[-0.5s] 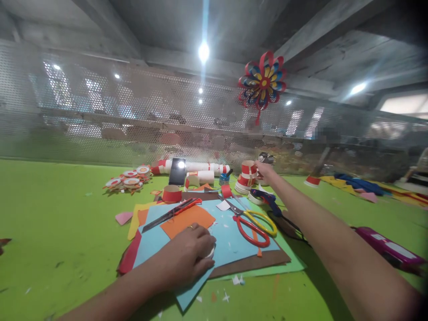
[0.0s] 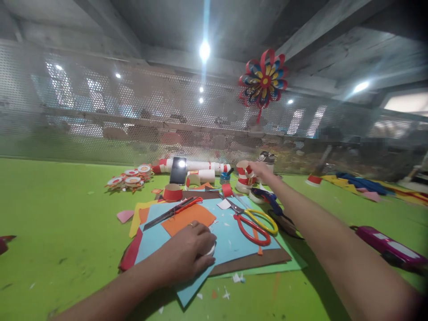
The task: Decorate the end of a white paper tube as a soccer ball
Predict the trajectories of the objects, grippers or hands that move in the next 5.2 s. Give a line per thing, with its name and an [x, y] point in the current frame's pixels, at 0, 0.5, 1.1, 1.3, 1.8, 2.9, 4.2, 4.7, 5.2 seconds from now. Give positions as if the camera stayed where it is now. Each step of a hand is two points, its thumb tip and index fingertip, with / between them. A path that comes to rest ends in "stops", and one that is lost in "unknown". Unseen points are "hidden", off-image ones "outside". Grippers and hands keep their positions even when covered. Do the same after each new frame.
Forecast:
white round cup base: [211, 249] [212, 248] [211, 247] [205, 247] stops
cut red and white paper cup: [244, 170] [244, 174] [249, 178] stops
left hand: [214, 256]/[216, 251] [214, 256]/[216, 251] [214, 257]/[217, 247] [210, 261]/[216, 233] [205, 256]/[215, 227] [207, 257]/[213, 224] [136, 177]/[140, 177] [160, 175]/[160, 176] [179, 212]/[179, 210]
right hand: [247, 163]/[249, 162] [248, 170]/[250, 170] [249, 170]/[252, 167] [251, 169]/[254, 167] [235, 196]/[233, 199] [226, 224]/[221, 228] [233, 214]/[229, 221] [242, 202]/[238, 195] [236, 208]/[232, 208]

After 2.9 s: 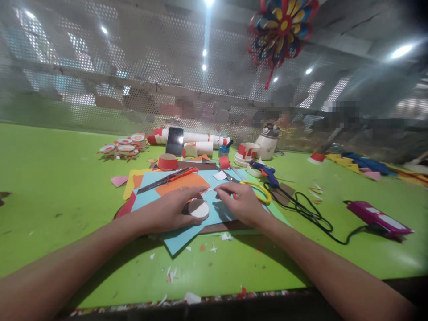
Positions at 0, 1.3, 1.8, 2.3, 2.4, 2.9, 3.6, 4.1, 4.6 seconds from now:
left hand: [198, 220]/[207, 192] [124, 142]/[129, 142] [150, 140]/[151, 142] [170, 178]/[171, 178] [171, 186]/[172, 185] [178, 181]/[177, 181] [175, 234]/[218, 213] [186, 217]/[206, 197] [191, 214]/[208, 193]
right hand: [219, 191]/[213, 196] [227, 182]/[222, 189] [238, 172]/[235, 165] [230, 178]/[227, 178] [226, 182]/[223, 183] [239, 179]/[236, 177] [280, 148]/[274, 156] [274, 152]/[268, 162] [237, 233]/[211, 211]

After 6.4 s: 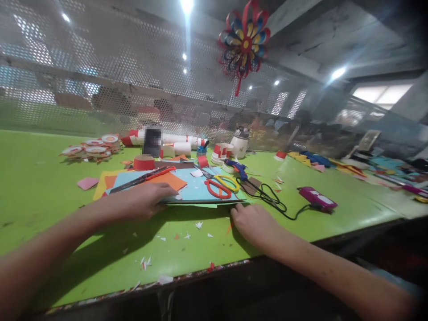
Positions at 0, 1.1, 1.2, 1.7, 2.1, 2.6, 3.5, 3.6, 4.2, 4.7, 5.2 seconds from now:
small brown paper pentagon: hidden [199, 186] [188, 187] [179, 188] hidden hidden [183, 192] [183, 192] [183, 191] [186, 189] [183, 191]
thin orange paper strip: [231, 225] [203, 208] [192, 210] [188, 209] [185, 208] [191, 210] stops
left hand: [166, 205]/[178, 201] [181, 193]/[182, 190] [181, 184]/[183, 189] [180, 193]/[181, 189] [177, 191]/[179, 184] [174, 192]/[179, 185] [183, 200]/[185, 195] [183, 199]/[185, 196] [182, 196]/[184, 194] [181, 188]/[181, 195] [183, 189]/[179, 200]
right hand: [242, 217]/[238, 220] [203, 188]/[202, 192] [193, 192]/[192, 196] [183, 194]/[180, 194] [186, 203]/[190, 204] [196, 181]/[199, 184] [182, 189]/[190, 200] [182, 189]/[190, 200] [188, 185]/[193, 199] stops

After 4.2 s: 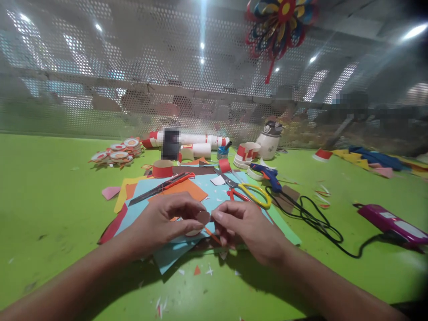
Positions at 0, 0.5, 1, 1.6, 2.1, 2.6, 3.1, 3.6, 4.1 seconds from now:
small brown paper pentagon: [204, 217] [207, 215] [204, 218] [193, 202] [180, 185] [183, 188] [189, 195] [184, 190] [171, 179]
small red and white square with gold emblem: [218, 180] [218, 180] [218, 180] [218, 180] [215, 182] [209, 185] [200, 204] [197, 208] [208, 195]
left hand: [203, 223]/[206, 221] [202, 215]/[202, 221] [204, 216]/[199, 229] [194, 201]/[188, 209] [180, 185]/[178, 191] [186, 190]/[182, 195] [192, 195]/[188, 202] [186, 191]/[180, 196] [171, 179]/[171, 184]
right hand: [210, 214]/[217, 228] [210, 215]/[218, 225] [211, 213]/[216, 222] [233, 179]/[234, 181] [209, 183]/[210, 176] [213, 178]/[218, 184] [205, 202]/[202, 194] [204, 208]/[199, 196] [211, 195]/[210, 182]

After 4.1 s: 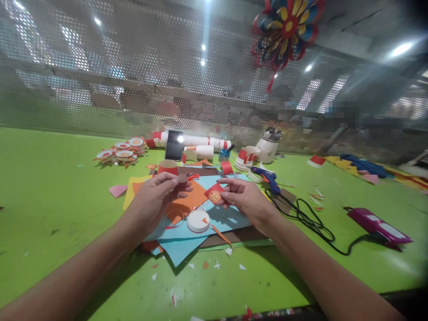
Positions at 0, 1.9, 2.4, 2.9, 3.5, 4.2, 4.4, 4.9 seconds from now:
small brown paper pentagon: [183, 178] hidden hidden [200, 203] hidden hidden hidden hidden
small red and white square with gold emblem: [215, 194] [222, 201] [222, 201] [222, 201] hidden hidden hidden hidden
curved red paper cup piece: [227, 168] [228, 166] [222, 161] [210, 182] [208, 197] [212, 204] stops
right hand: [219, 194]/[217, 183] [229, 163]/[231, 162] [225, 160]/[225, 157] [222, 192]/[222, 188] [219, 201]/[217, 198] [214, 198]/[219, 204] [214, 197]/[219, 203] [213, 207]/[219, 217]

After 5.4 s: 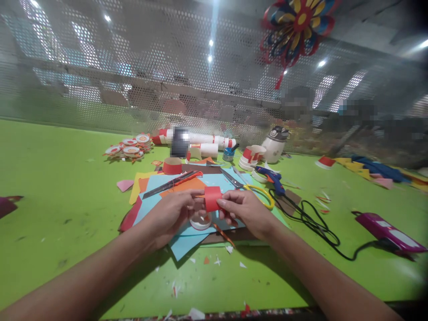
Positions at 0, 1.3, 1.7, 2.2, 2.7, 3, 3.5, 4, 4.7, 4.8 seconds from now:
small brown paper pentagon: hidden [203, 197] [205, 199] [206, 198] [207, 201] [209, 203] [210, 205] stops
left hand: [204, 205]/[210, 197] [204, 195]/[198, 184] [208, 196]/[203, 193] [207, 195]/[204, 193] [209, 199]/[206, 198] [208, 201]/[208, 201] [210, 201]/[207, 195] [216, 200]/[208, 215] [216, 201]/[210, 214] [216, 202]/[212, 213]

